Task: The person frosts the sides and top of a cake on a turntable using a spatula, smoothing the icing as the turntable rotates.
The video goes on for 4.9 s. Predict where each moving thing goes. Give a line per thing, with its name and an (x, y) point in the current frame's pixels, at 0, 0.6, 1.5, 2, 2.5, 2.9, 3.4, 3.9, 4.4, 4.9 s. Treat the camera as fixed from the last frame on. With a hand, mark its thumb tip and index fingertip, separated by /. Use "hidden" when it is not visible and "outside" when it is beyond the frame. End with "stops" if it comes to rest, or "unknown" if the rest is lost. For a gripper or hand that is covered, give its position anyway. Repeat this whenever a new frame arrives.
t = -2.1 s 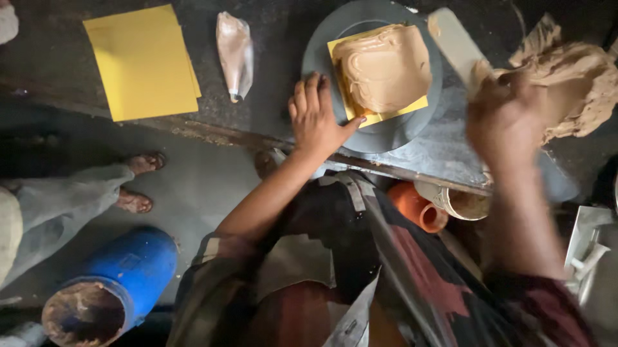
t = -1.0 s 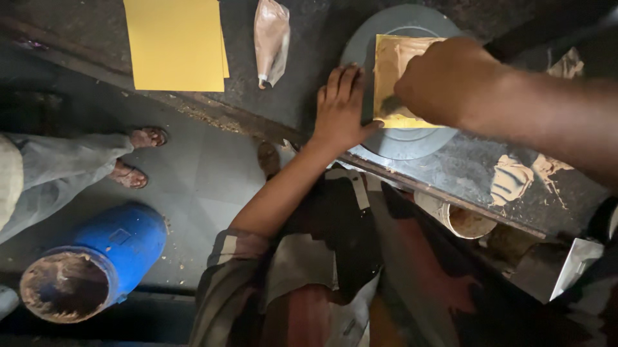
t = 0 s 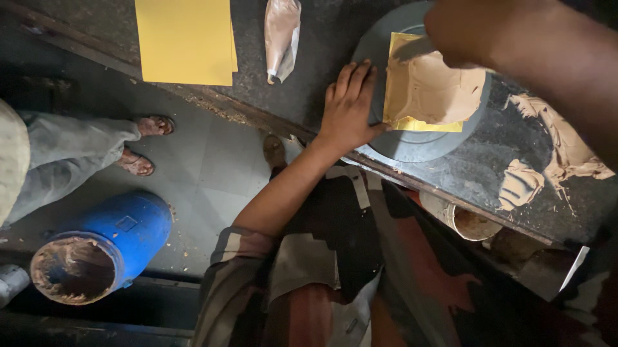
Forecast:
metal icing spatula with black handle: (425, 45) (431, 65) (423, 45) (430, 36) (431, 89) (433, 101) (482, 203) (506, 253) (531, 247) (513, 160)
round grey cake turntable: (421, 83) (423, 85) (422, 87) (425, 85) (423, 86) (419, 88) (425, 110) (442, 102) (448, 116) (443, 132)
square frosted cake on yellow board: (434, 84) (434, 84) (434, 84) (434, 84) (434, 84) (434, 84) (451, 111) (469, 118) (477, 127) (473, 126)
left hand: (386, 128)/(373, 70) (382, 130)/(375, 71) (379, 131)/(374, 70) (380, 130)/(375, 72) (380, 130)/(376, 69) (374, 129)/(377, 67) (391, 157)/(390, 138) (415, 164)/(410, 140) (419, 164)/(415, 148) (415, 174)/(412, 163)
right hand: (465, 55)/(465, 45) (460, 83)/(429, 79) (464, 60)/(455, 50) (459, 44)/(467, 26) (459, 98)/(454, 88) (455, 103)/(447, 97) (583, 144)/(592, 135) (510, 249)/(517, 240) (516, 248)/(530, 240) (509, 165)/(520, 155)

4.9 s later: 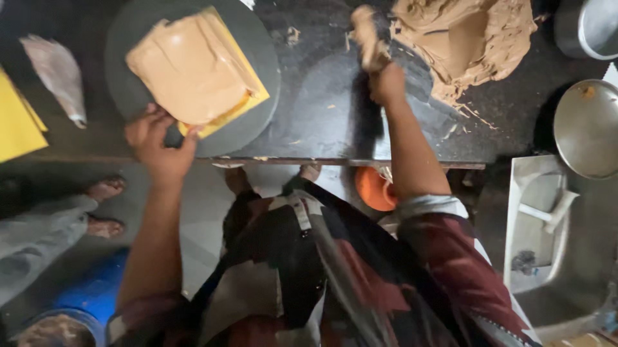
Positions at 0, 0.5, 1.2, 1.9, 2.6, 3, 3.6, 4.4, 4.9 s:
metal icing spatula with black handle: (375, 60) (394, 92) (384, 86) (351, 161) (403, 156) (348, 89) (385, 137) (394, 146) (322, 134)
round grey cake turntable: (193, 72) (185, 58) (183, 57) (183, 50) (182, 51) (185, 53) (195, 52) (174, 58) (160, 73)
square frosted cake on yellow board: (193, 71) (193, 71) (193, 71) (193, 71) (193, 71) (193, 71) (193, 71) (170, 54) (138, 69)
left hand: (198, 125)/(174, 116) (184, 107)/(162, 96) (182, 107)/(162, 97) (182, 104)/(164, 95) (183, 105)/(163, 95) (186, 106)/(167, 98) (165, 120)/(158, 112) (182, 117)/(155, 96) (167, 120)/(132, 101)
right hand: (374, 67)/(378, 50) (392, 111)/(394, 111) (376, 90)/(378, 89) (357, 159)/(351, 154) (395, 164)/(400, 147) (345, 101)/(352, 92) (381, 148)/(379, 146) (385, 167)/(387, 168) (331, 145)/(320, 139)

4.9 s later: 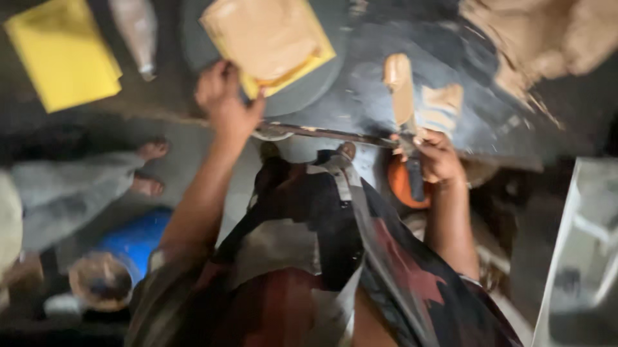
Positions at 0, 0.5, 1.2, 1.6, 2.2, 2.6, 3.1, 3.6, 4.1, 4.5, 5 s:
metal icing spatula with black handle: (407, 130) (292, 60) (238, 16) (262, 24) outside (263, 33) (243, 33) outside (246, 29) (259, 52) (489, 81)
round grey cake turntable: (266, 43) (284, 40) (289, 39) (292, 41) (296, 39) (301, 42) (303, 46) (303, 46) (303, 48) (307, 52) (293, 51)
square frosted cake on yellow board: (267, 34) (248, 33) (223, 32) (222, 32) (220, 35) (220, 35) (220, 35) (220, 35) (220, 35) (220, 35) (265, 38)
left hand: (264, 91)/(238, 65) (275, 92)/(230, 58) (279, 89)/(228, 47) (277, 91)/(227, 44) (280, 101)/(230, 45) (278, 103)/(230, 41) (278, 107)/(233, 42) (276, 108)/(233, 42) (277, 106)/(233, 41) (276, 106)/(236, 37) (272, 126)/(269, 106)
right hand: (414, 142)/(402, 135) (316, 83)/(318, 66) (247, 27)/(242, 28) (260, 51)/(251, 44) outside (271, 50)/(273, 50) (280, 43)/(273, 30) (283, 5)/outside (280, 22)/(282, 21) (280, 54)/(268, 60) (492, 88)/(496, 79)

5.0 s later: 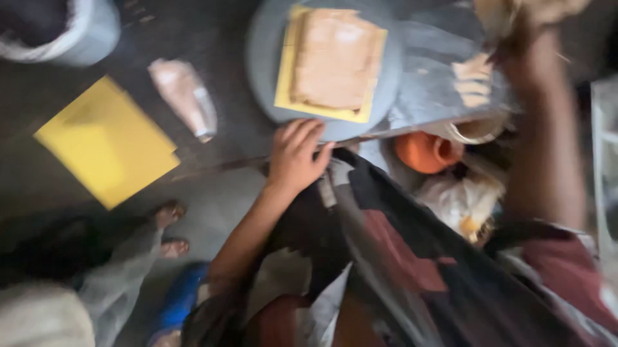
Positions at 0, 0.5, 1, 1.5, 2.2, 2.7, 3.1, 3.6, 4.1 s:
metal icing spatula with black handle: (504, 43) (477, 121) (448, 128) (476, 101) (492, 108) (468, 116) (404, 72) (373, 40) (381, 51)
round grey cake turntable: (325, 64) (343, 57) (340, 54) (347, 55) (354, 59) (370, 57) (371, 57) (377, 59) (380, 57)
square frosted cake on yellow board: (334, 61) (365, 60) (350, 55) (353, 55) (352, 59) (376, 56) (378, 62) (375, 71) (375, 71)
left hand: (327, 141)/(320, 122) (328, 125)/(321, 109) (323, 120)/(296, 98) (358, 127)/(304, 94) (365, 127)/(306, 95) (355, 118)/(305, 80) (358, 121)/(315, 86) (359, 125)/(323, 80) (363, 123)/(326, 76)
right hand: (509, 49)/(511, 39) (476, 138)/(481, 122) (461, 136)/(452, 115) (483, 118)/(483, 107) (494, 124)/(494, 126) (478, 130)/(465, 127) (430, 81)/(432, 78) (411, 45)/(403, 38) (407, 66)/(384, 67)

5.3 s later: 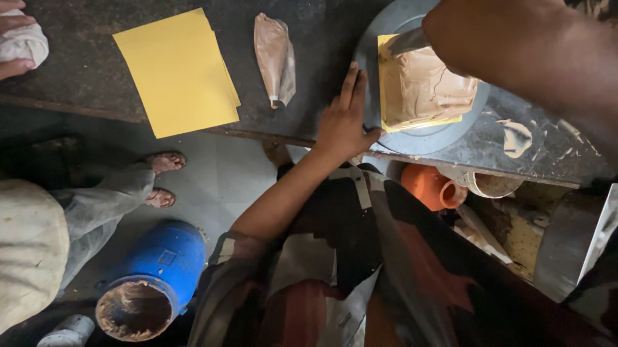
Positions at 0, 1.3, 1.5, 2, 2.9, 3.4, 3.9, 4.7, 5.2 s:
metal icing spatula with black handle: (417, 40) (418, 51) (421, 73) (425, 83) (443, 76) (427, 90) (428, 77) (434, 86) (437, 92)
left hand: (379, 133)/(360, 71) (380, 131)/(361, 67) (379, 132)/(361, 69) (380, 133)/(363, 68) (377, 132)/(363, 67) (377, 133)/(364, 67) (378, 132)/(364, 65) (365, 124)/(340, 80) (357, 104)/(349, 77)
right hand: (477, 54)/(470, 48) (471, 68)/(426, 58) (473, 80)/(454, 74) (470, 79)/(445, 73) (470, 99)/(465, 85) (480, 79)/(468, 71) (471, 94)/(473, 96) (490, 93)/(493, 88) (470, 117)/(465, 111)

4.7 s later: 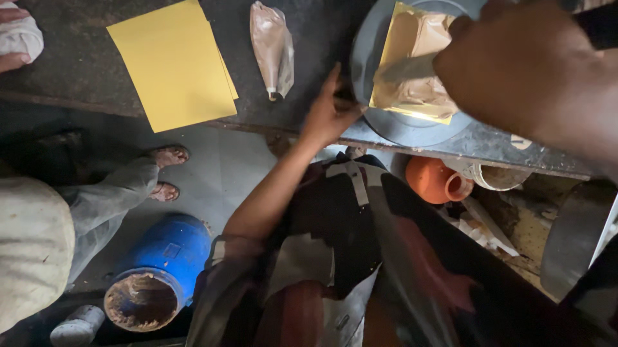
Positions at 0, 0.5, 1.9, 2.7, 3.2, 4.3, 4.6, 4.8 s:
metal icing spatula with black handle: (432, 66) (434, 72) (436, 82) (425, 31) (436, 17) (433, 86) (432, 84) (451, 92)
left hand: (363, 110)/(338, 64) (356, 89)/(347, 62) (385, 122)/(339, 63) (385, 123)/(342, 61) (386, 123)/(344, 60) (369, 118)/(352, 82) (364, 108)/(349, 71) (360, 97)/(342, 61)
right hand: (488, 72)/(493, 67) (468, 97)/(463, 92) (482, 89)/(478, 88) (479, 50)/(453, 44) (494, 75)/(488, 75) (478, 104)/(480, 97) (475, 99)/(473, 92) (489, 108)/(488, 102)

